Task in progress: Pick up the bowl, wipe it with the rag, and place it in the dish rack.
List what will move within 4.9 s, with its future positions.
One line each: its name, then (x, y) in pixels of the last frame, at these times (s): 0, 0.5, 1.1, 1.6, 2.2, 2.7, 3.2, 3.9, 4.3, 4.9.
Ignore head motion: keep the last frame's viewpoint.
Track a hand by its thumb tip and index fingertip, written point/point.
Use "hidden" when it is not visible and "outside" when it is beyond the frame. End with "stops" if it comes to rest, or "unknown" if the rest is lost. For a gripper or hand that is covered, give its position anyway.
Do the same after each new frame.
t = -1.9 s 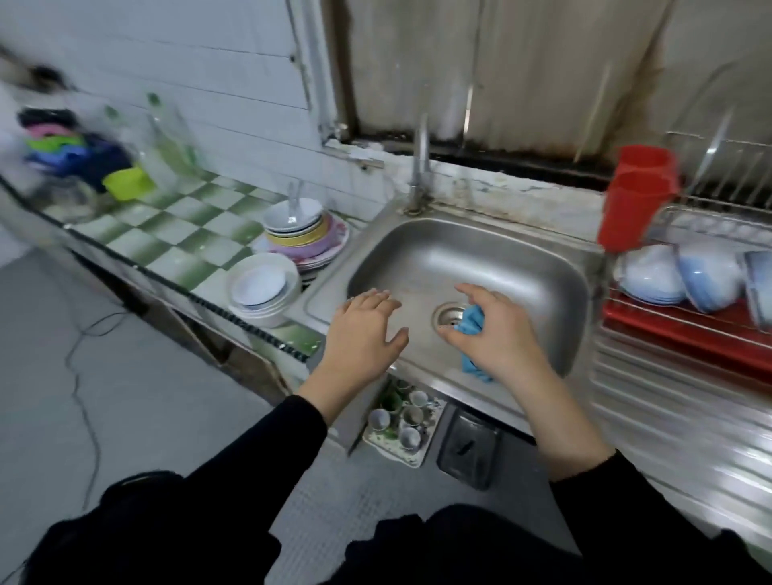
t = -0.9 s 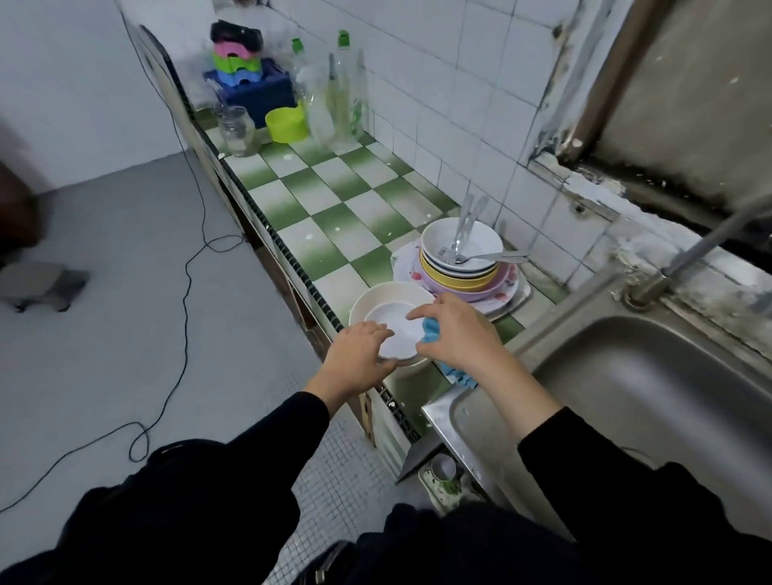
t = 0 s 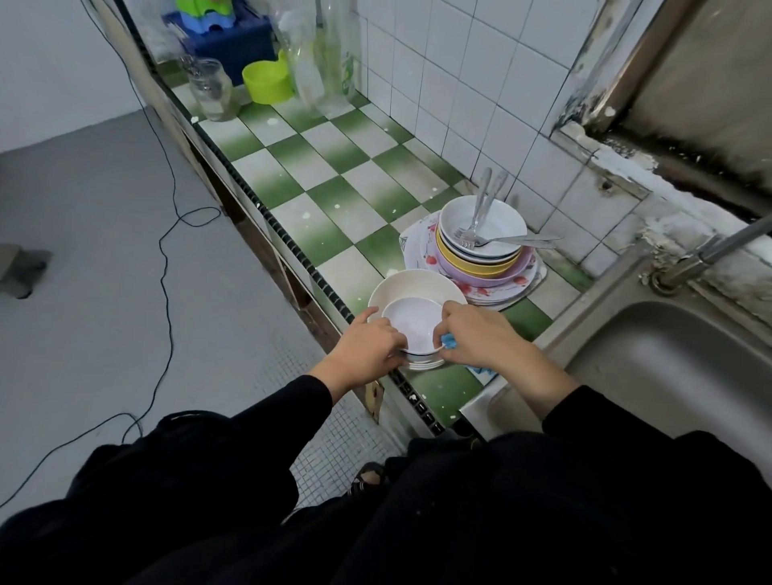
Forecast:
white bowl with blue rim: (414, 324) (419, 332) (417, 313) (431, 280) (444, 250) (467, 203) (451, 119) (478, 98) (498, 126) (493, 137)
blue rag: (462, 355) (482, 342) (492, 329) (491, 292) (475, 203) (519, 145) (523, 159) (521, 147) (605, 138) (579, 90)
left hand: (407, 353)/(405, 344) (416, 330)/(430, 305) (404, 289)/(410, 278) (420, 251)/(429, 237) (458, 208)/(465, 178) (449, 179)/(462, 145) (407, 91)/(415, 46) (416, 81)/(441, 45) (435, 95)/(463, 51) (467, 87)/(500, 51)
right hand: (434, 348)/(435, 344) (440, 317)/(436, 307) (474, 281)/(483, 280) (460, 280)/(500, 243) (471, 173)/(462, 152) (515, 116)/(510, 91) (523, 145)/(529, 97) (490, 156)/(496, 101) (618, 112)/(650, 57) (570, 63)/(592, 6)

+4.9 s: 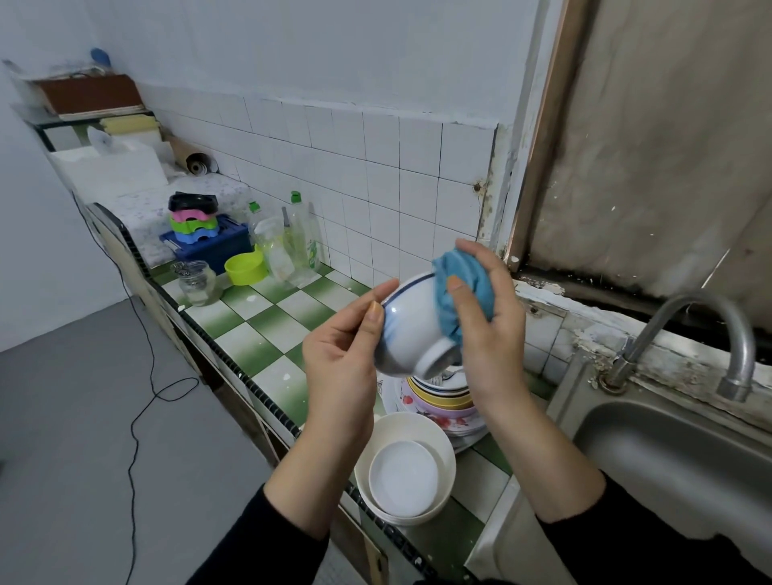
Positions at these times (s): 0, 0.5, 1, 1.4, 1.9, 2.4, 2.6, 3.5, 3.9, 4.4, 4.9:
white bowl with blue rim: (415, 326) (432, 321) (408, 326) (407, 289) (423, 288) (420, 286) (428, 297) (412, 343) (393, 346) (387, 354) (384, 352)
blue rag: (461, 291) (481, 288) (442, 283) (430, 329) (471, 334) (491, 307) (509, 281) (471, 263) (397, 336) (389, 351) (394, 355)
left hand: (389, 305)/(402, 286) (406, 300)/(406, 279) (397, 309)/(389, 275) (369, 287)/(369, 261) (365, 283)/(371, 260) (365, 292)/(376, 259) (377, 300)/(384, 270) (445, 402)/(383, 283) (434, 398)/(363, 279) (422, 409)/(360, 280) (423, 411)/(357, 287)
right hand: (450, 279)/(453, 248) (462, 276)/(467, 237) (434, 269)/(429, 236) (396, 339)/(400, 309) (457, 330)/(495, 276) (493, 282)/(486, 231) (511, 255)/(495, 216) (470, 211)/(439, 190) (374, 344)/(353, 302) (371, 368)/(333, 336) (391, 384)/(358, 378)

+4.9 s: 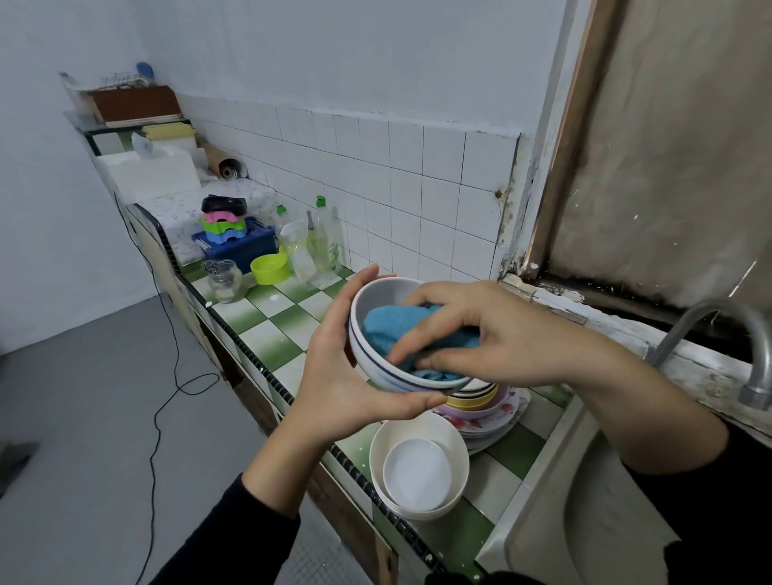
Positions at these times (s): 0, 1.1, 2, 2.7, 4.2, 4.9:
white bowl with blue rim: (407, 338) (434, 345) (425, 362) (405, 380) (408, 368) (417, 355)
blue rag: (416, 339) (445, 334) (433, 346) (418, 389) (419, 379) (414, 340)
left hand: (442, 392)/(383, 278) (464, 397)/(411, 285) (449, 412)/(402, 309) (432, 438)/(384, 324) (436, 427)/(391, 328) (450, 401)/(388, 317)
right hand: (413, 366)/(383, 359) (449, 344)/(423, 350) (424, 346)/(396, 342) (401, 403)/(379, 391) (404, 375)/(385, 367) (410, 336)/(393, 322)

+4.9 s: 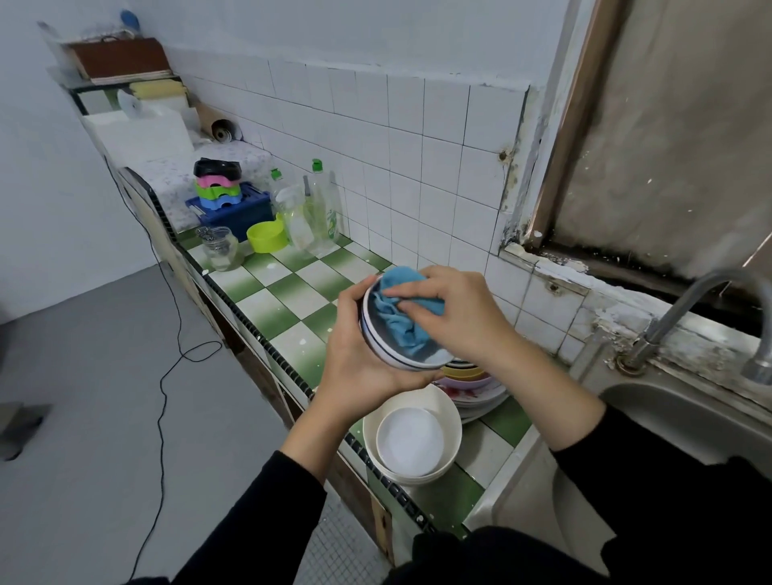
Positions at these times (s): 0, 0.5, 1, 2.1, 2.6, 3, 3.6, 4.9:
blue rag: (405, 309) (401, 320) (416, 328) (420, 327) (422, 313) (421, 326) (410, 321) (454, 282)
left hand: (439, 372)/(378, 285) (436, 381)/(377, 288) (430, 378)/(372, 280) (430, 384)/(380, 282) (442, 387)/(386, 284) (433, 382)/(376, 284) (447, 389)/(391, 285) (366, 316)/(386, 296)
right hand: (401, 304)/(383, 290) (393, 326)/(374, 316) (410, 324)/(383, 318) (411, 320)/(386, 314) (422, 310)/(397, 314) (421, 326)/(395, 328) (403, 317)/(377, 314) (454, 302)/(437, 278)

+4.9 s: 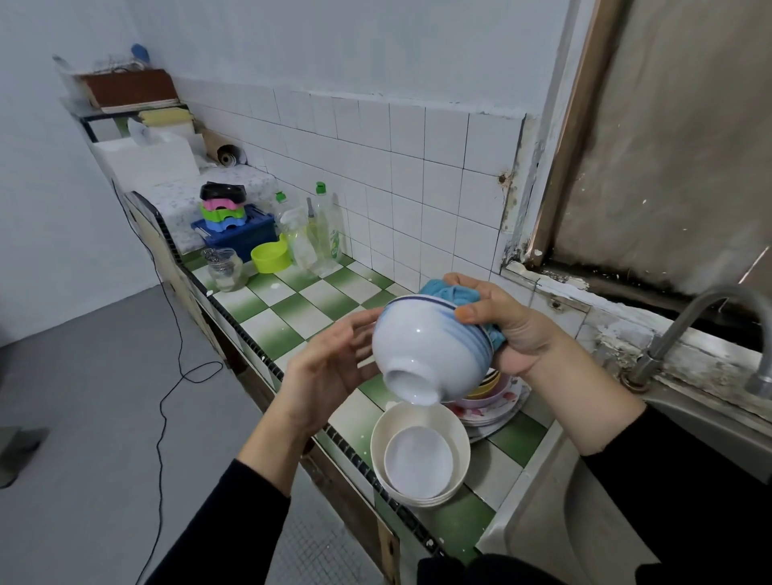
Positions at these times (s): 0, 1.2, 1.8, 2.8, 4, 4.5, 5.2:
white bowl with blue rim: (431, 347) (423, 346) (429, 330) (412, 292) (434, 301) (422, 299) (403, 302)
blue rag: (464, 304) (448, 314) (455, 295) (443, 336) (483, 280) (450, 326) (475, 291)
left hand: (379, 338)/(397, 317) (426, 327)/(424, 287) (414, 323)/(415, 289) (375, 291)/(375, 265) (407, 295)/(413, 267) (389, 293)/(392, 270) (369, 278)/(378, 259)
right hand: (466, 323)/(447, 300) (433, 291)/(437, 266) (435, 269)/(429, 255) (419, 344)/(478, 285) (474, 260)/(471, 226) (414, 340)/(429, 298) (468, 257)/(467, 233)

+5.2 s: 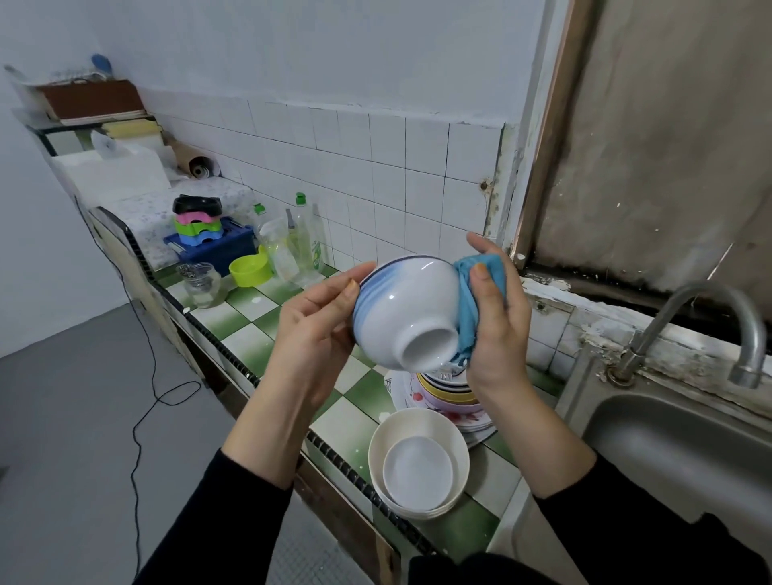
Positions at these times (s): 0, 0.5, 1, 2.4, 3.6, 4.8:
white bowl with blue rim: (408, 312) (412, 333) (738, 478) hidden outside outside
blue rag: (478, 298) (519, 378) outside hidden outside outside
left hand: (371, 289)/(381, 270) (366, 312)/(375, 296) (655, 419)/(686, 408) unknown
right hand: (470, 265)/(466, 241) (525, 305)/(546, 255) outside unknown

